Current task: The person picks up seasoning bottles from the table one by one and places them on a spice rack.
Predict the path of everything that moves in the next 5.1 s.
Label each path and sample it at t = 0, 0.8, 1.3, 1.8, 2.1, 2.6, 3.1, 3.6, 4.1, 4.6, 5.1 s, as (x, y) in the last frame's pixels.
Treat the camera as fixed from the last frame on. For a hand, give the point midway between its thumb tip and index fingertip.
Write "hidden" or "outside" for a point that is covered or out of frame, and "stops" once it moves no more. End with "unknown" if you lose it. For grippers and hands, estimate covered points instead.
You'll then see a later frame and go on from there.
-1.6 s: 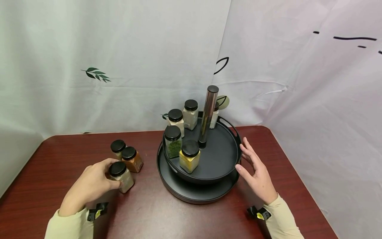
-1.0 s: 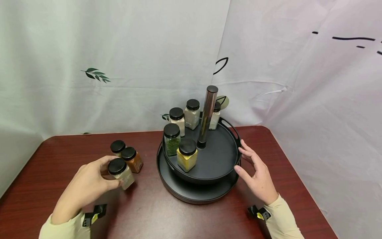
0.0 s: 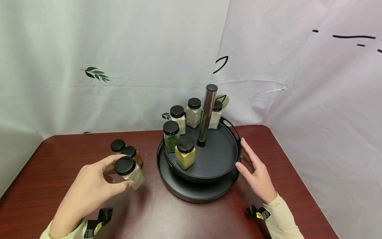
jar of pale beige seasoning: (130, 173) (137, 170) (145, 171) (155, 171) (164, 169) (177, 165) (192, 161) (201, 161) (202, 160) stops
left hand: (126, 172) (134, 172) (142, 172) (153, 174) (160, 172) (174, 168) (192, 162) (201, 162) stops

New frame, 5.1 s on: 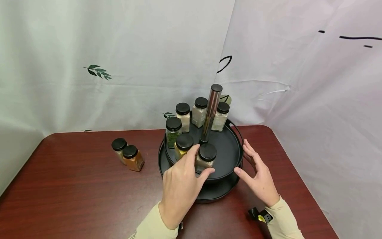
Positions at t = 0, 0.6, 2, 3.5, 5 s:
jar of pale beige seasoning: (206, 158) (191, 152) stops
jar of olive-brown seasoning: (120, 149) (120, 149) (120, 149) (117, 150) (107, 145)
left hand: (204, 160) (179, 161) (108, 145) (112, 150) (98, 142)

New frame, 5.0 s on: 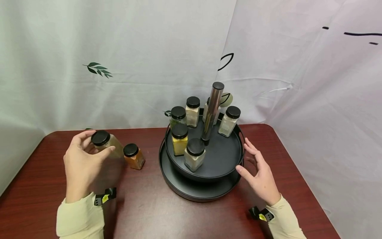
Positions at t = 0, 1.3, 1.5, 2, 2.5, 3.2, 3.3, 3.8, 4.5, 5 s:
jar of olive-brown seasoning: (107, 144) (115, 140) (120, 142) (137, 147) (155, 156) (185, 171) (191, 172) (207, 166) (215, 158) (215, 157)
left hand: (99, 140) (104, 139) (109, 140) (129, 146) (149, 155) (182, 170) (189, 171) (209, 165) (216, 156) (215, 155)

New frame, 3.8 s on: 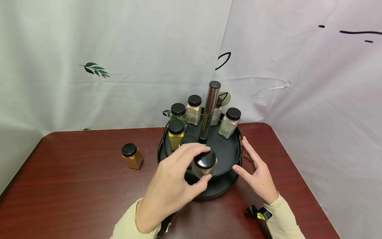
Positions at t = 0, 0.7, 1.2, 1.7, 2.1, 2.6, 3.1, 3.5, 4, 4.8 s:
jar of olive-brown seasoning: (204, 164) (211, 155) (211, 154) (209, 152) (207, 154) (197, 156) stops
left hand: (207, 164) (213, 155) (213, 154) (211, 153) (210, 155) (199, 159) (171, 149) (139, 139) (126, 142) (125, 150)

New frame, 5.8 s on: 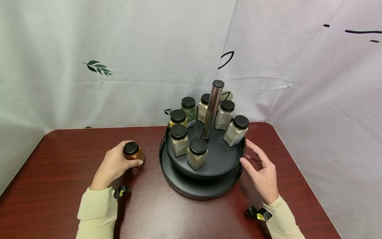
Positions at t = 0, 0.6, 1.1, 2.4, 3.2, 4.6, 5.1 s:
jar of orange seasoning: (134, 153) (134, 153) (132, 153) (128, 145) (147, 138) (216, 143) (224, 148)
left hand: (133, 154) (131, 154) (129, 154) (125, 147) (148, 144) (219, 143) (221, 145)

